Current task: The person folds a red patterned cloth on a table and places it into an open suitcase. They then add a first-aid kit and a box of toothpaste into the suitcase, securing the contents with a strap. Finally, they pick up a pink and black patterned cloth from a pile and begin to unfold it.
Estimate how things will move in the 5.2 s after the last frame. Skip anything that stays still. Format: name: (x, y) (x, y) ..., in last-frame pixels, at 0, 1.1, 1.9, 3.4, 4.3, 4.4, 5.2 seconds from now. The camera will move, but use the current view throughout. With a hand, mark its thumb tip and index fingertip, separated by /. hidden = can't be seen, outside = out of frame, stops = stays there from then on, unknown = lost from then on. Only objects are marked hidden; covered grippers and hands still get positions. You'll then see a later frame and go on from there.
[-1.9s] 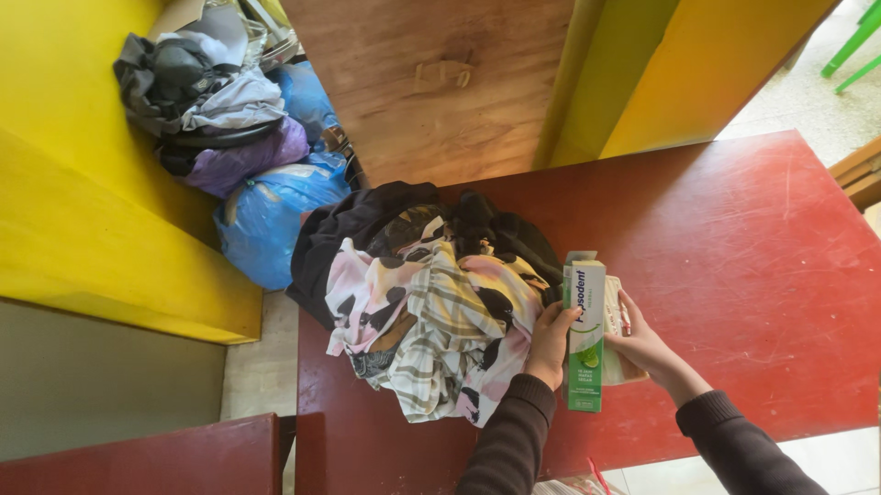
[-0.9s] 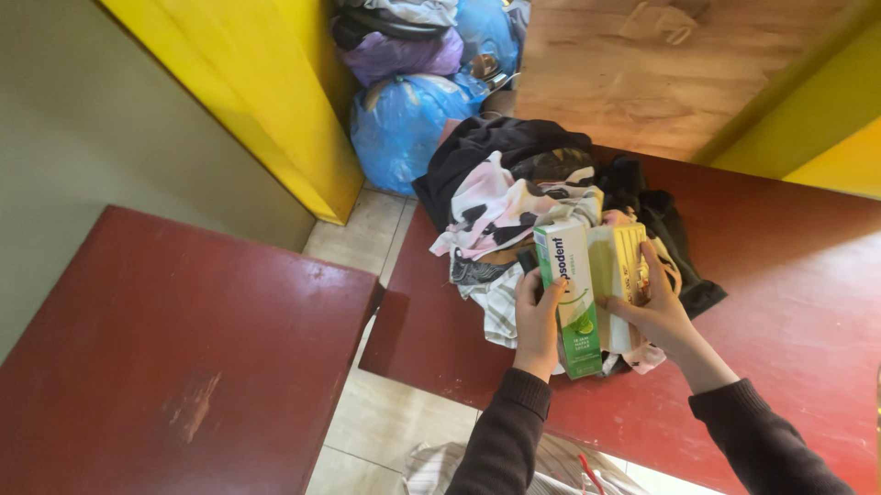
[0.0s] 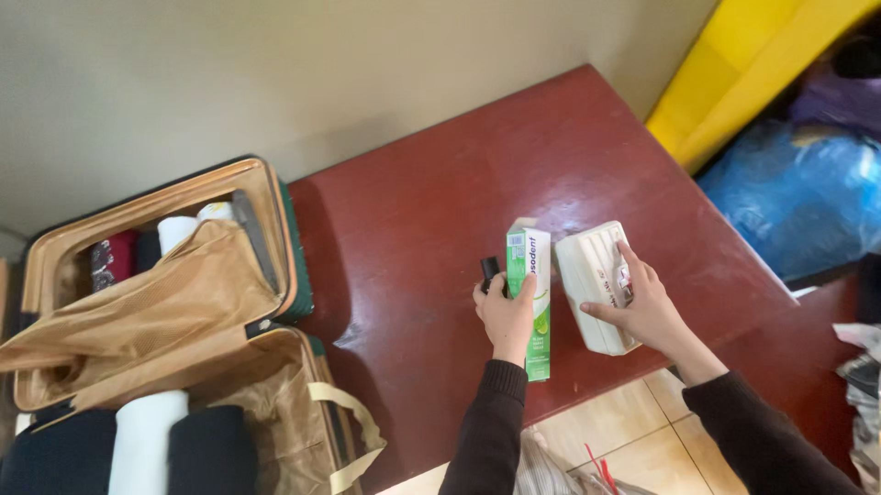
green and white Pepsodent toothpaste box: (531, 300) (473, 281) (458, 308) stops
white first-aid kit box: (602, 287) (540, 284) (356, 334) (277, 438) (283, 388) (284, 398) (241, 447)
small black bottles: (491, 274) (436, 288) hidden (408, 312) stops
left hand: (533, 278)/(516, 274) (490, 291)/(446, 272) (353, 325)/(328, 298) (245, 436)/(199, 406) (245, 408)/(218, 378) (247, 407)/(221, 377) (261, 395)/(222, 375)
right hand: (585, 309)/(625, 243) (544, 300)/(550, 268) (399, 309)/(401, 289) (319, 431)/(331, 373) (321, 378)/(333, 319) (322, 387)/(332, 329) (335, 397)/(347, 331)

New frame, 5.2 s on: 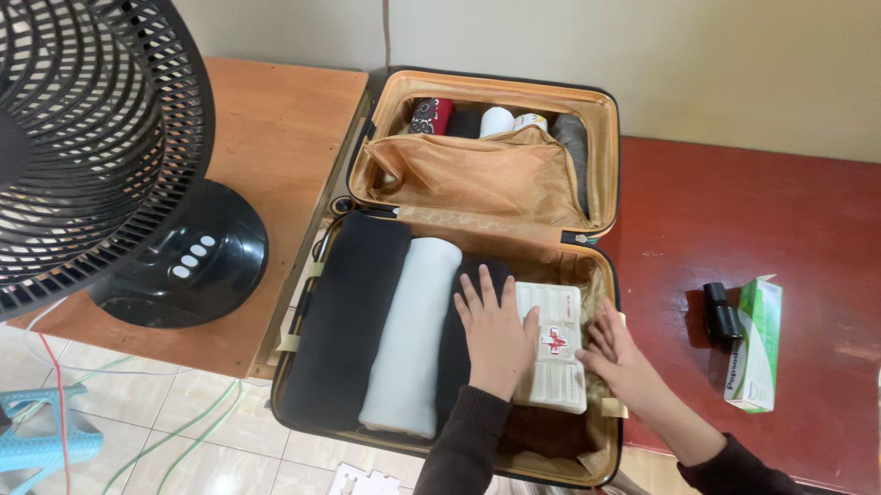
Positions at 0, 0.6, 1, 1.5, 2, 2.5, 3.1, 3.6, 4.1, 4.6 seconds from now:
green and white Pepsodent toothpaste box: (754, 345) (754, 345) (754, 345) (754, 345) (757, 347) (759, 313) (585, 348) (549, 422) (531, 439) (519, 436)
small black bottles: (721, 313) (703, 298) (594, 251) (549, 273) hidden hidden hidden hidden hidden hidden
left hand: (536, 311)/(507, 275) (597, 344)/(572, 309) (600, 355)/(559, 296) (595, 361)/(560, 303) (601, 353)/(570, 298) (522, 405)/(512, 329) (501, 374)/(485, 315) (481, 377)/(468, 360) (474, 413)/(461, 400) (446, 395)/(439, 373)
right hand: (583, 351)/(609, 300) (683, 322)/(687, 290) (600, 277)/(594, 250) (556, 285)/(542, 278) (716, 306)/(739, 282) (735, 339)/(776, 294) (613, 388)/(587, 322) (590, 438)/(546, 386) (566, 454)/(534, 409) (533, 448)/(520, 403)

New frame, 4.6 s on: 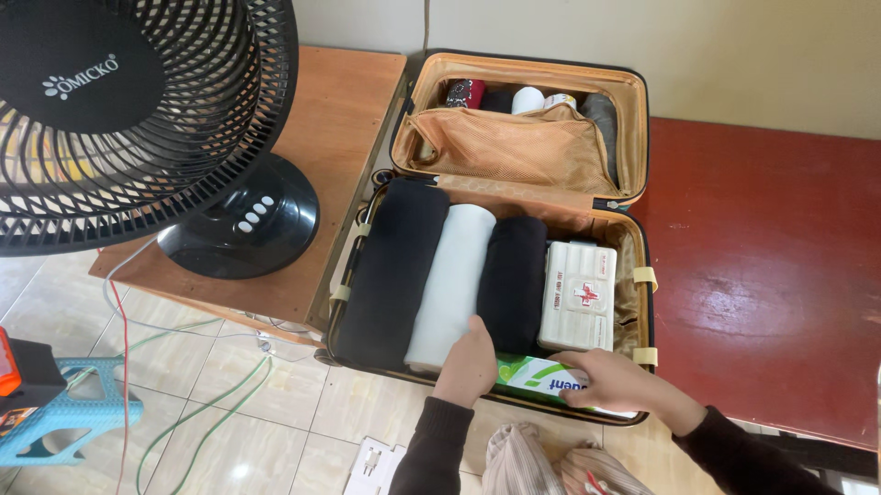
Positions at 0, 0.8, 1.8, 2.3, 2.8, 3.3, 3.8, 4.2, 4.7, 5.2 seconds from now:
beige suitcase strap with buckle: (646, 278) (646, 278) (646, 278) (646, 278) (646, 278) (658, 293) (742, 314) (694, 283) (585, 266) (604, 267)
beige suitcase strap with buckle: (340, 293) (340, 293) (340, 293) (340, 293) (340, 293) (340, 293) (340, 293) (340, 293) (370, 271) (361, 229)
left hand: (482, 351)/(475, 332) (492, 348)/(487, 334) (530, 346)/(557, 300) (560, 317)/(545, 277) (570, 313)/(553, 272) (590, 313)/(570, 268) (596, 307)/(579, 265) (385, 270)/(381, 246) (385, 288)/(376, 294) (389, 261)/(388, 256)
right hand: (567, 397)/(552, 359) (561, 397)/(543, 358) (572, 377)/(556, 362) (596, 310)/(602, 282) (651, 287)/(656, 265) (644, 338)/(647, 314) (753, 284)/(739, 296) (700, 249)/(697, 262) (574, 293)/(587, 248) (605, 288)/(608, 259)

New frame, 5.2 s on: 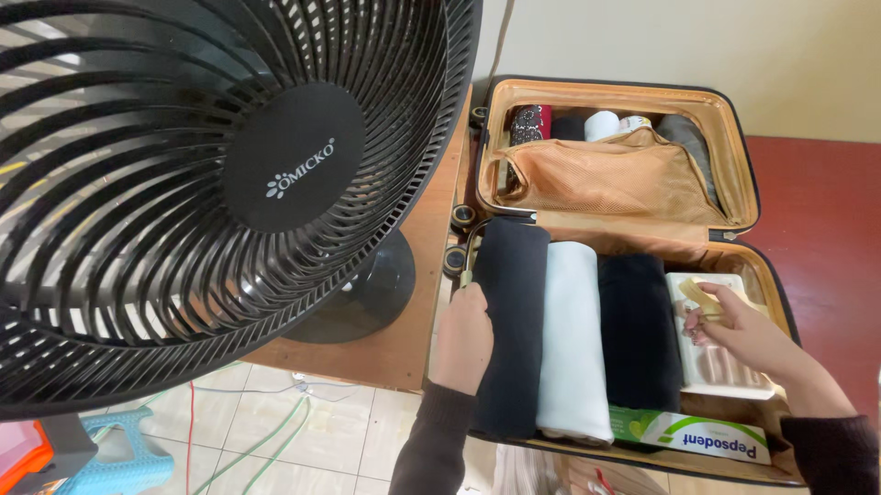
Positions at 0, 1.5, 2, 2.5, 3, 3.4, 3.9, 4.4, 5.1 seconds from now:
beige suitcase strap with buckle: (706, 302) (698, 301) (706, 307) (703, 325) (746, 301) (707, 313) (703, 318) (704, 318) (697, 312)
beige suitcase strap with buckle: (465, 285) (499, 344) (562, 315) (554, 323) (596, 296) (571, 320) (571, 323) stops
left hand: (478, 311)/(477, 305) (448, 311)/(445, 302) (616, 358)/(620, 344) (647, 329)/(632, 311) (740, 259)/(741, 259) (701, 293)/(694, 292) (678, 300)/(671, 298) (678, 316)/(669, 313) (685, 318)/(670, 297)
right hand: (699, 321)/(694, 289) (697, 319)/(696, 299) (708, 331)/(703, 310) (705, 338)/(704, 325) (733, 322)/(728, 295) (685, 325)/(715, 278) (670, 338)/(720, 290) (682, 325)/(680, 307) (691, 308)/(692, 298)

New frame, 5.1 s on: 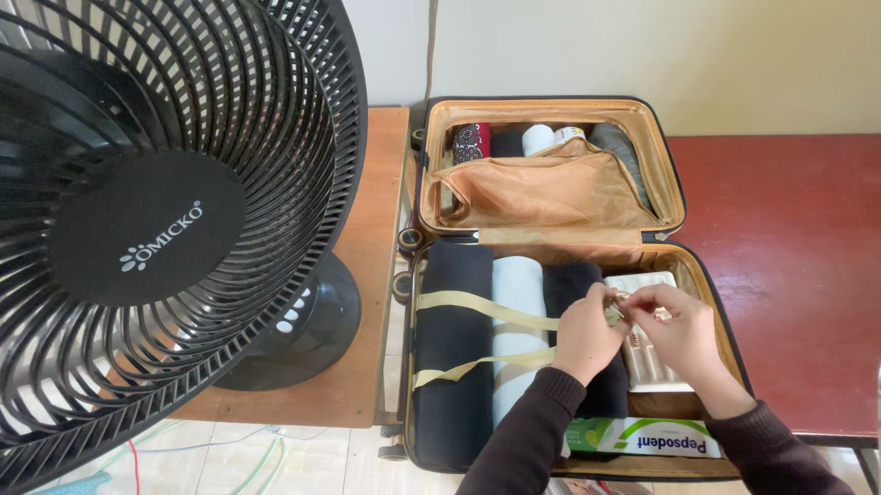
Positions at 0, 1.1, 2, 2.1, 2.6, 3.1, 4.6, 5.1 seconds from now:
beige suitcase strap with buckle: (639, 311) (690, 308) (655, 350) stops
tan mesh suitcase divider flap: (544, 188) (544, 188) (544, 188) (544, 188) (544, 188) (549, 189) (576, 256) (565, 294)
left hand: (630, 318)/(614, 298) (662, 355)/(645, 297) (496, 318)/(466, 274) (504, 321)/(467, 277) (526, 243)/(479, 214) (485, 196)/(451, 183) (457, 314)/(454, 310) (466, 353)/(490, 332)
right hand: (634, 307)/(634, 297) (710, 274)/(709, 263) (667, 312)/(684, 280) (677, 312)/(689, 284) (701, 319)/(701, 298) (661, 236)/(662, 218) (714, 260)/(719, 246) (734, 354)/(715, 336)

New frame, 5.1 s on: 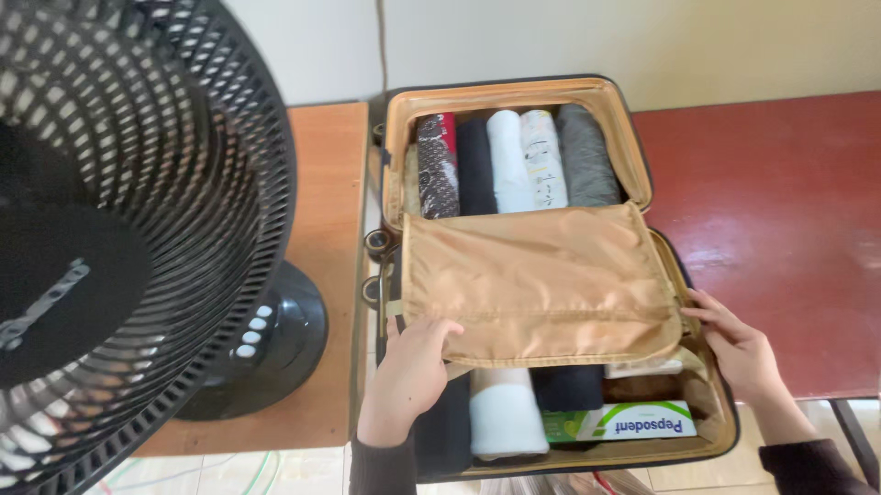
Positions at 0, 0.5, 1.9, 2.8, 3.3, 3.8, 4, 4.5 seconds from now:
tan mesh suitcase divider flap: (534, 286) (488, 302) hidden hidden hidden hidden hidden hidden
left hand: (436, 356)/(460, 332) (832, 430)/(838, 398) outside outside outside outside outside outside
right hand: (703, 330)/(684, 314) (862, 402)/(842, 381) outside outside outside outside outside outside

